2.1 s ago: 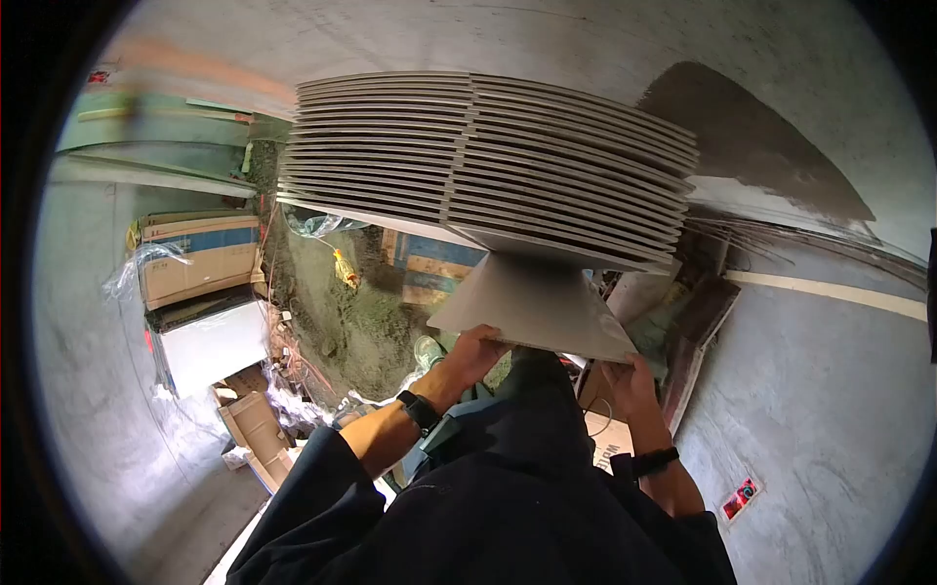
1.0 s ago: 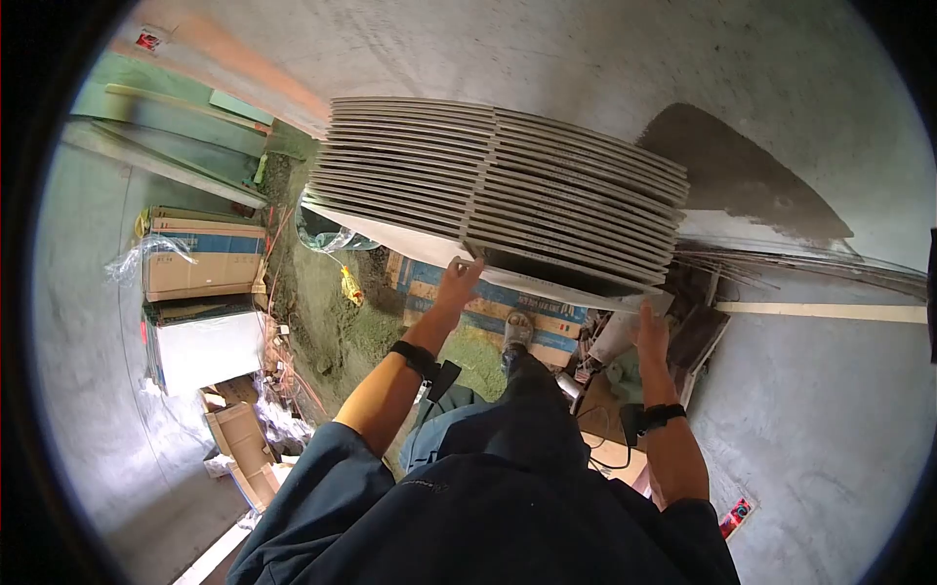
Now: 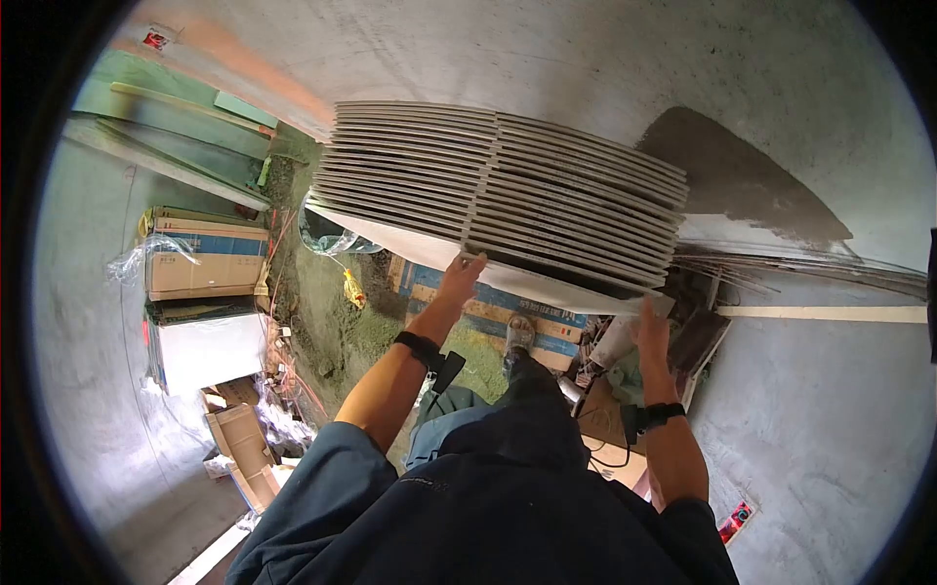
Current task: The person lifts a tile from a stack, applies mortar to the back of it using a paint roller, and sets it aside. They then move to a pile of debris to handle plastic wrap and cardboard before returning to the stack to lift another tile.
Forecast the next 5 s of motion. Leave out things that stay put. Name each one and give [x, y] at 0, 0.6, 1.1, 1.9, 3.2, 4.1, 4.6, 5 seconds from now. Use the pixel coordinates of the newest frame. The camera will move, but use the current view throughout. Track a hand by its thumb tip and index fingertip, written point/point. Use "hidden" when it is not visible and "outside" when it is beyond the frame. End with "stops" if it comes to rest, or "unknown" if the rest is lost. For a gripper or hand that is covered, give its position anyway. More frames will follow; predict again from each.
left hand: [484, 256]/[476, 259] [485, 253]/[475, 253] [484, 251]/[479, 257] [484, 253]/[477, 258] [485, 252]/[474, 252] [397, 321]/[392, 313] [308, 418]/[308, 423] [285, 377]/[284, 376]
right hand: [628, 312]/[640, 314] [647, 299]/[649, 311] [639, 302]/[644, 300] [640, 299]/[646, 303] [641, 298]/[647, 304] [626, 342]/[627, 340] [497, 421]/[503, 424] [457, 390]/[466, 395]

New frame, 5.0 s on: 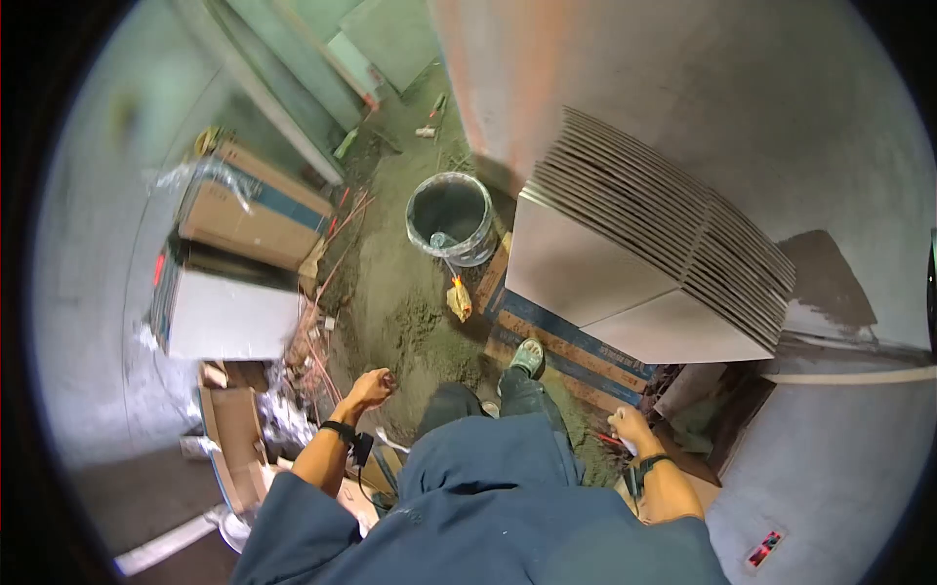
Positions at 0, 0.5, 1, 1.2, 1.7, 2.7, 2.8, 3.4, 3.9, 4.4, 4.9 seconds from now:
paint roller with yellow handle: [452, 273] [452, 273] [451, 260] [439, 239] [436, 203] [447, 224] [451, 230] [450, 227] [440, 216] [440, 213] [432, 203]
left hand: [390, 383]/[387, 380] [372, 301]/[371, 288] [353, 291]/[356, 292] [357, 289]/[359, 291] [358, 287]/[359, 289] [351, 258]/[353, 260] [350, 258]/[351, 261] [349, 261]/[352, 262] [351, 261]/[352, 264] [349, 260]/[351, 262] [354, 274]/[355, 277]
right hand: [611, 418]/[617, 423] [489, 311]/[496, 306] [444, 292]/[460, 289] [433, 275]/[440, 280] [436, 229]/[440, 234] [451, 234]/[459, 240] [453, 240]/[460, 246] [450, 236]/[457, 242] [444, 225]/[451, 230] [438, 225]/[448, 230] [430, 234]/[440, 239]

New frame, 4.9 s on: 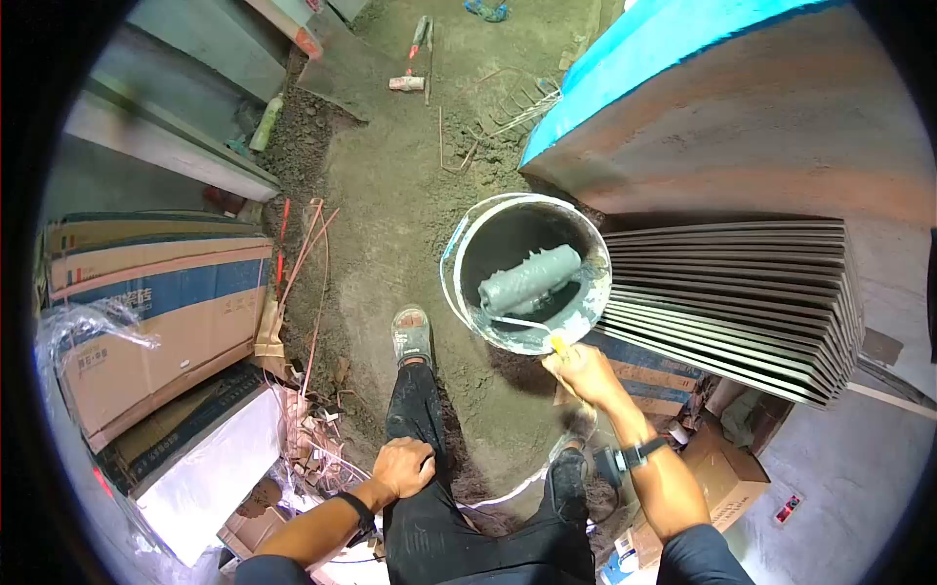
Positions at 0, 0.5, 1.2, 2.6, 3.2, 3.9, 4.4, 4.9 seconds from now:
paint roller with yellow handle: [530, 287] [549, 306] [570, 315] [569, 322] [571, 323] [541, 334] [531, 341] [537, 330]
left hand: [432, 464]/[428, 458] [456, 481]/[449, 475] [453, 480]/[446, 475] [457, 478]/[445, 472] [454, 476]/[443, 472] [460, 477]/[448, 471] stops
right hand: [556, 366]/[566, 362] [566, 390]/[559, 391] [567, 399]/[567, 401] [560, 403]/[558, 404] [561, 412]/[558, 411] [574, 429]/[576, 424] [564, 433]/[578, 422] [561, 420]/[572, 413]

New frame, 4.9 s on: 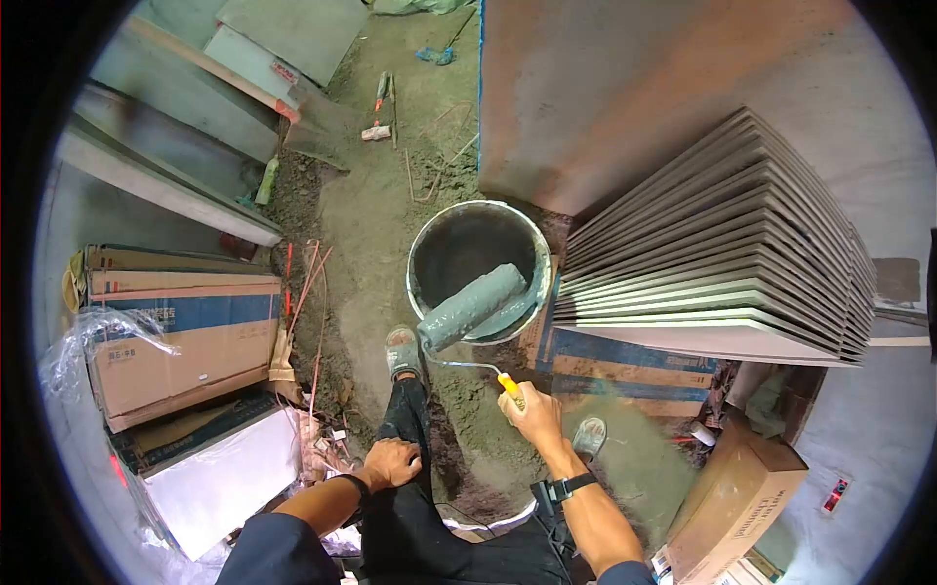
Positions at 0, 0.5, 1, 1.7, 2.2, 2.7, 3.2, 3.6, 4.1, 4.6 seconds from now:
paint roller with yellow handle: [468, 312] [518, 355] [749, 386] [724, 360] [659, 358] [617, 347] [598, 349] [650, 353] [704, 363] [638, 351]
left hand: [419, 462]/[415, 457] [423, 459]/[417, 456] [439, 468]/[431, 463] [435, 468]/[428, 462] [432, 468]/[425, 465] [425, 465]/[421, 461] [426, 458]/[422, 456] [437, 457]/[430, 457] [437, 464]/[429, 463] [438, 468]/[431, 467]
right hand: [504, 399]/[518, 393] [548, 469]/[561, 457] [689, 500]/[697, 493] [677, 466]/[683, 461] [635, 435]/[642, 430] [602, 402]/[609, 406] [584, 385]/[588, 391] [631, 424]/[635, 428] [671, 467]/[674, 465] [620, 417]/[625, 421]

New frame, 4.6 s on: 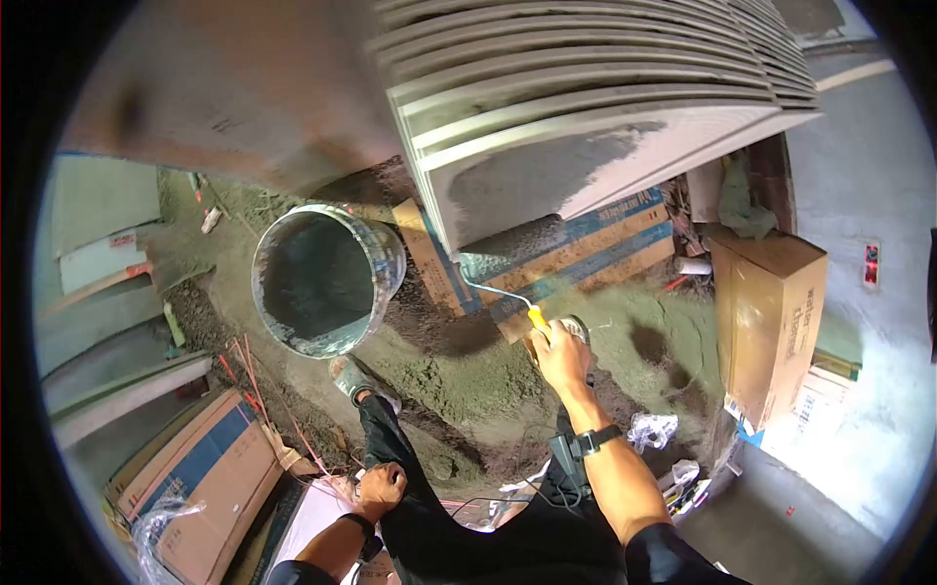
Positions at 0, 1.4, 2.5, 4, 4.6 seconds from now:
paint roller with yellow handle: [509, 249] [582, 224] [583, 224] [657, 190] [685, 174]
right hand: [534, 334]/[548, 331] [602, 308]/[608, 309] [610, 312]/[618, 310] [684, 333]/[693, 331] [715, 337]/[724, 332]

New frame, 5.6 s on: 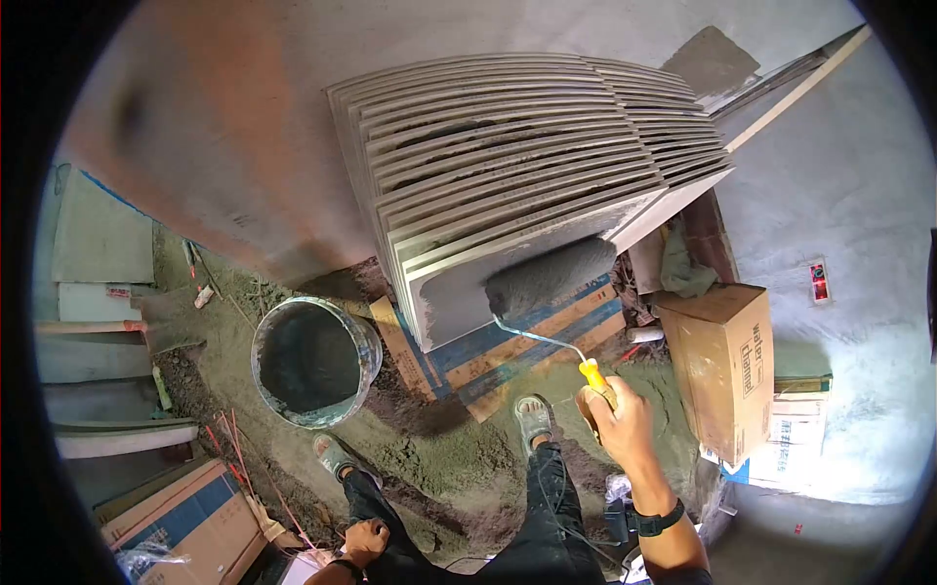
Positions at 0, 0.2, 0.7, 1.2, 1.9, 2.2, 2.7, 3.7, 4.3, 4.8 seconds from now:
paint roller with yellow handle: [548, 281] [563, 264] [509, 302] [514, 282] [476, 322] [504, 297] [475, 326] [480, 334] [492, 331] [516, 317]
right hand: [592, 393]/[601, 388] [605, 403]/[613, 396] [555, 407]/[565, 401] [569, 433]/[575, 430] [516, 414]/[529, 415] [549, 426]/[557, 426] [507, 404]/[520, 406] [494, 383]/[504, 384] [508, 369]/[514, 371] [548, 385]/[543, 395]

